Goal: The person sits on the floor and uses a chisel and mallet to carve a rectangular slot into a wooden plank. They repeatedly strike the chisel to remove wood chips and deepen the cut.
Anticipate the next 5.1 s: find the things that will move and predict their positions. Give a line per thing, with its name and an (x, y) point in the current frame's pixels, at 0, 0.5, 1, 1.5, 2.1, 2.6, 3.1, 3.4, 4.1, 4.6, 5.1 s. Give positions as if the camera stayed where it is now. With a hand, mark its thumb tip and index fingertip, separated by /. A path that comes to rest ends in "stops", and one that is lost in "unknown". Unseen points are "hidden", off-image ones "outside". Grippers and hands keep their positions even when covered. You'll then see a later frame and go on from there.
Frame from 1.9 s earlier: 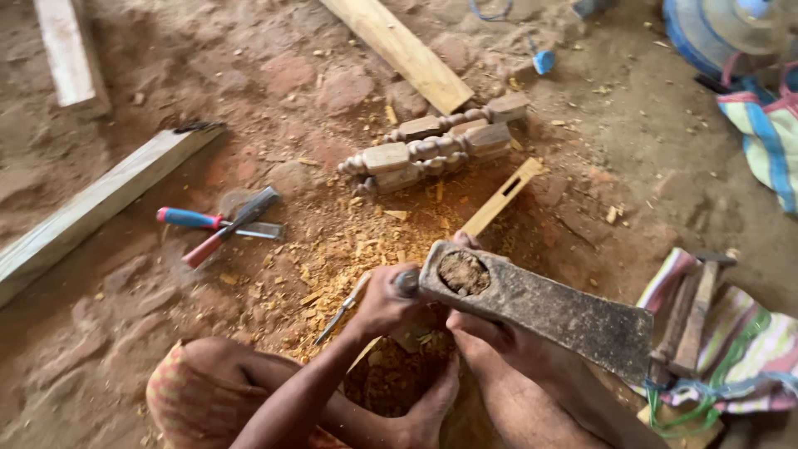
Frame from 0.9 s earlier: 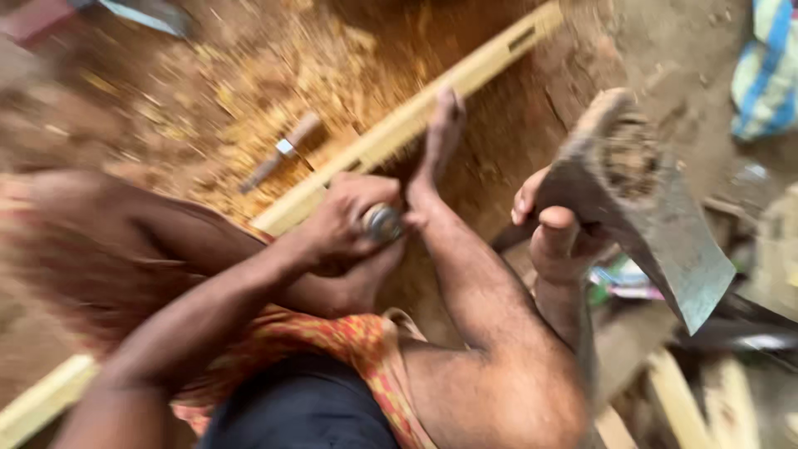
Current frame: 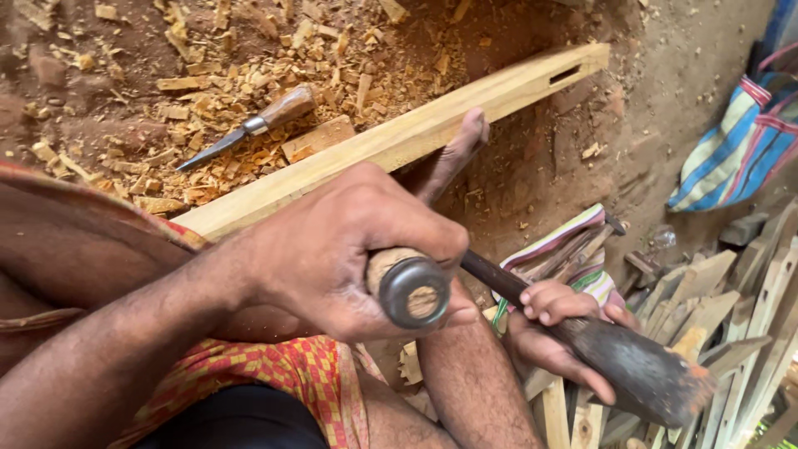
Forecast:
iron adze with dark handle: (617, 355) (614, 351) (540, 311) (513, 258) (547, 294) (509, 249) (594, 339) (607, 355) (610, 364) (610, 332) (535, 286)
wide chisel with red neck and metal-capped handle: (410, 289) (427, 269) (377, 232) (341, 207) (378, 162) (398, 187) (419, 214) (378, 238) (443, 237) (424, 222) (357, 222)
left hand: (455, 317)/(429, 295) (465, 318)/(420, 281) (414, 256)/(422, 231) (385, 213)/(390, 197) (411, 207)/(378, 192) (423, 206)/(422, 189) (437, 262)/(400, 240) (451, 276)/(392, 255) (480, 269)/(434, 241) (454, 252)/(448, 222) (431, 230)/(402, 218)
right hand: (608, 405)/(615, 307) (604, 397)/(611, 300) (495, 315)/(502, 214) (418, 300)/(460, 200) (517, 183)/(512, 145) (447, 284)/(463, 218) (559, 375)/(603, 250) (603, 403)/(615, 303) (587, 405)/(607, 290) (395, 311)/(435, 223) (434, 302)/(478, 223)

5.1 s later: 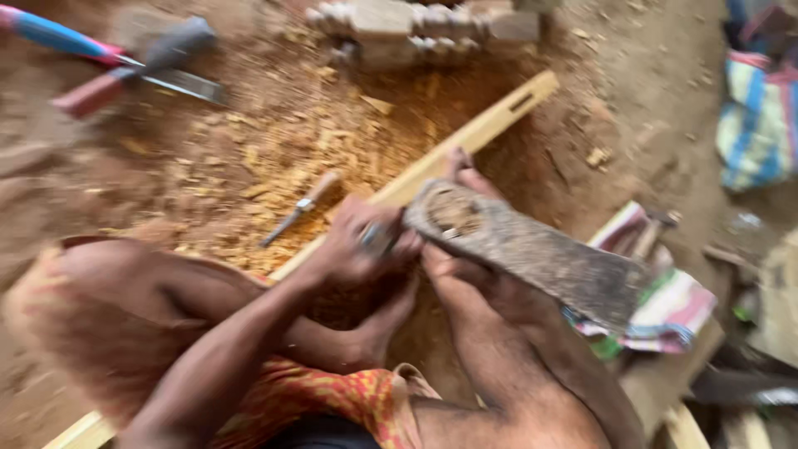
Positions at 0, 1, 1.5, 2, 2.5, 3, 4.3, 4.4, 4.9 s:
iron adze with dark handle: (517, 247) (515, 228) (540, 233) (495, 217) (542, 229) (518, 203) (585, 267) (585, 267) (589, 258)
wide chisel with red neck and metal-capped handle: (373, 237) (381, 195) (391, 205) (374, 213) (404, 214) (349, 164) (254, 198) stops
left hand: (426, 229)/(405, 228) (401, 188)/(386, 199) (424, 204)/(391, 209) (397, 187)/(397, 189) (428, 212)/(409, 213) (390, 167)/(373, 188) (367, 180)/(336, 155) (383, 221)/(356, 173) (359, 230)/(350, 213)
right hand: (440, 278)/(459, 214) (434, 269)/(437, 202) (458, 258)/(447, 191) (427, 251)/(442, 172) (464, 248)/(455, 192) (454, 233)/(459, 194) (557, 295)/(546, 220) (561, 291)/(547, 216) (570, 281)/(556, 208)

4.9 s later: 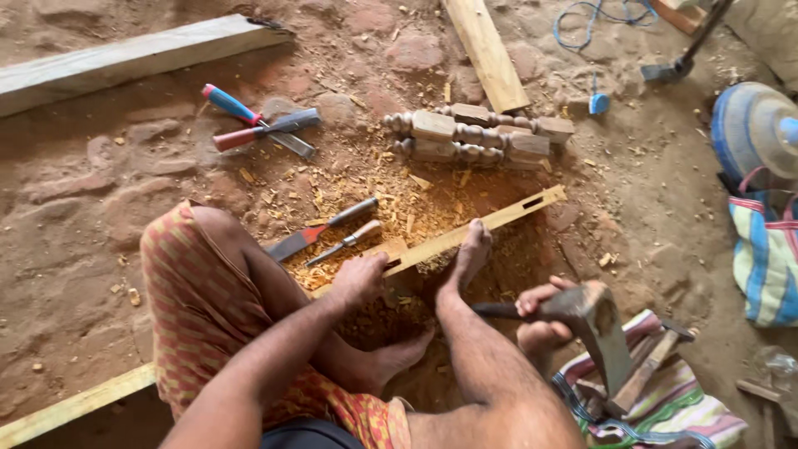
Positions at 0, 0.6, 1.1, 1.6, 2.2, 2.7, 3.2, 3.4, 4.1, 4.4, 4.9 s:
iron adze with dark handle: (586, 322) (583, 349) (598, 379) (605, 367) (584, 370) (595, 379) (598, 368) (595, 380) (605, 387) (599, 380) (618, 400)
narrow chisel with wooden handle: (347, 242) (383, 224) (419, 206) (411, 212) (442, 236) (425, 221) (426, 227) (426, 229) (436, 224) (439, 257) (445, 259)
left hand: (390, 281)/(385, 266) (378, 220)/(366, 230) (419, 233)/(419, 214) (441, 241)/(431, 251) (470, 256)/(449, 270) (452, 251)/(440, 257) (481, 247)/(459, 259) (469, 245)/(459, 257) (468, 254)/(457, 252) (462, 292)/(456, 284) (467, 286)/(460, 279)
right hand: (567, 335)/(559, 280) (587, 388)/(572, 312) (592, 422)/(573, 333) (608, 419)/(582, 326) (586, 430)/(567, 325) (597, 440)/(574, 337) (595, 418)/(576, 327) (595, 429)/(572, 331) (610, 443)/(590, 343) (609, 437)/(587, 341) outside/(597, 350)

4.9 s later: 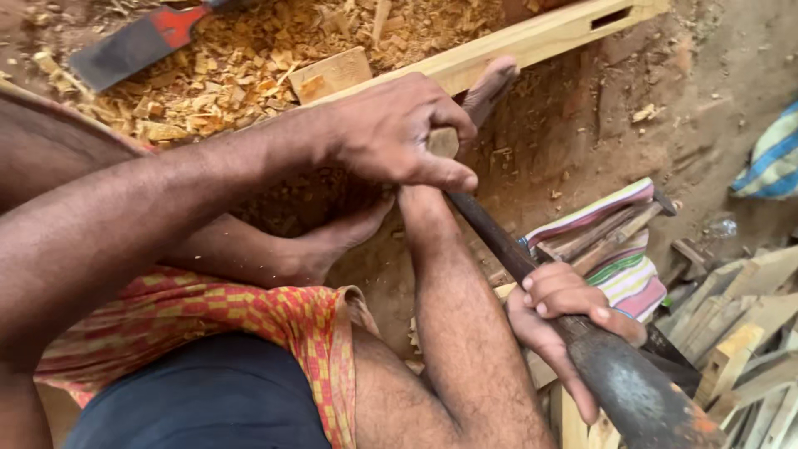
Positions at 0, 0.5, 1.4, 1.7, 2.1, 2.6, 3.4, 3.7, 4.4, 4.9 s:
iron adze with dark handle: (611, 372) (610, 359) (610, 360) (619, 355) (617, 350) (490, 194) (625, 329) (615, 328) (604, 352) (584, 260)
narrow chisel with wooden handle: (441, 142) (441, 74) (442, 118) (389, 109) (412, 125) (342, 151) (237, 191) (254, 163) (381, 121) (382, 155)
left hand: (464, 175)/(454, 148) (481, 104)/(433, 116) (440, 148)/(438, 106) (431, 162)/(399, 141) (424, 177)/(399, 153) (366, 192)/(394, 168) (285, 206)/(254, 211) (294, 253)/(253, 228) (425, 163)/(387, 147) (370, 186)/(382, 162)
right hand: (584, 421)/(615, 309) (582, 399)/(616, 294) (610, 414)/(617, 324) (616, 423)/(632, 306) (607, 406)/(625, 299) (418, 183)/(452, 144) (578, 354)/(642, 254) (571, 352)/(620, 264) (578, 397)/(602, 305) (411, 121)/(464, 79)

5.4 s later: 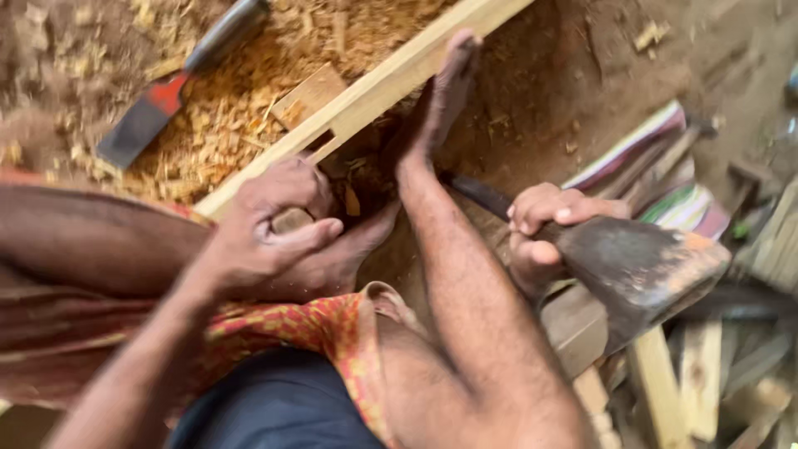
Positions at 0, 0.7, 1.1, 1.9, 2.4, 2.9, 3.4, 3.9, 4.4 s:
iron adze with dark handle: (623, 264) (663, 265) (664, 286) (659, 305) (642, 305) (749, 189) (633, 234) (732, 277) (628, 221)
narrow chisel with wooden handle: (291, 222) (247, 219) (97, 196) (345, 165) (398, 91) (444, 107) (429, 59) (409, 123) (407, 124)
left hand: (356, 203)/(346, 194) (287, 234)/(269, 235) (233, 254)/(167, 171) (364, 175)/(369, 173) (427, 123)/(402, 131) (451, 145)/(437, 127) (434, 84)/(420, 105) (423, 150)/(415, 130) (411, 97)/(406, 105)
right hand: (541, 253)/(573, 205) (587, 260)/(610, 211) (589, 275)/(606, 218) (601, 316)/(614, 251) (590, 318)/(606, 252) (578, 175)/(609, 157) (507, 204)/(518, 210) (639, 220)/(690, 198) (367, 84)/(394, 55)

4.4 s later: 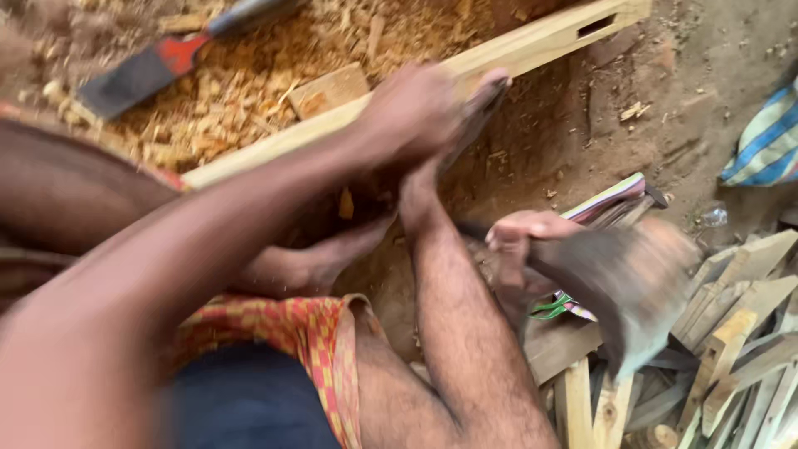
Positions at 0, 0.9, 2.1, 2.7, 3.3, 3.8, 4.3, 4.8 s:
iron adze with dark handle: (611, 277) (574, 211) (604, 363) (614, 367) (605, 365) (680, 346) (615, 262) (546, 259)
narrow chisel with wooden handle: (425, 144) (419, 144) (416, 102) (457, 142) (423, 147) (412, 158) (426, 119) (425, 129)
left hand: (443, 123)/(434, 128) (427, 170)/(419, 156) (464, 160)/(432, 123) (452, 139)/(432, 139) (453, 184)/(435, 163) (427, 190)/(413, 171) (439, 142)/(433, 135) (438, 113)/(413, 134)
right hand: (399, 99)/(430, 78) (482, 208)/(505, 190) (564, 320)/(567, 303) (557, 306)/(564, 292) (565, 323)/(568, 303) (582, 270)/(601, 266) (504, 187)/(522, 182) (466, 202)/(485, 182)

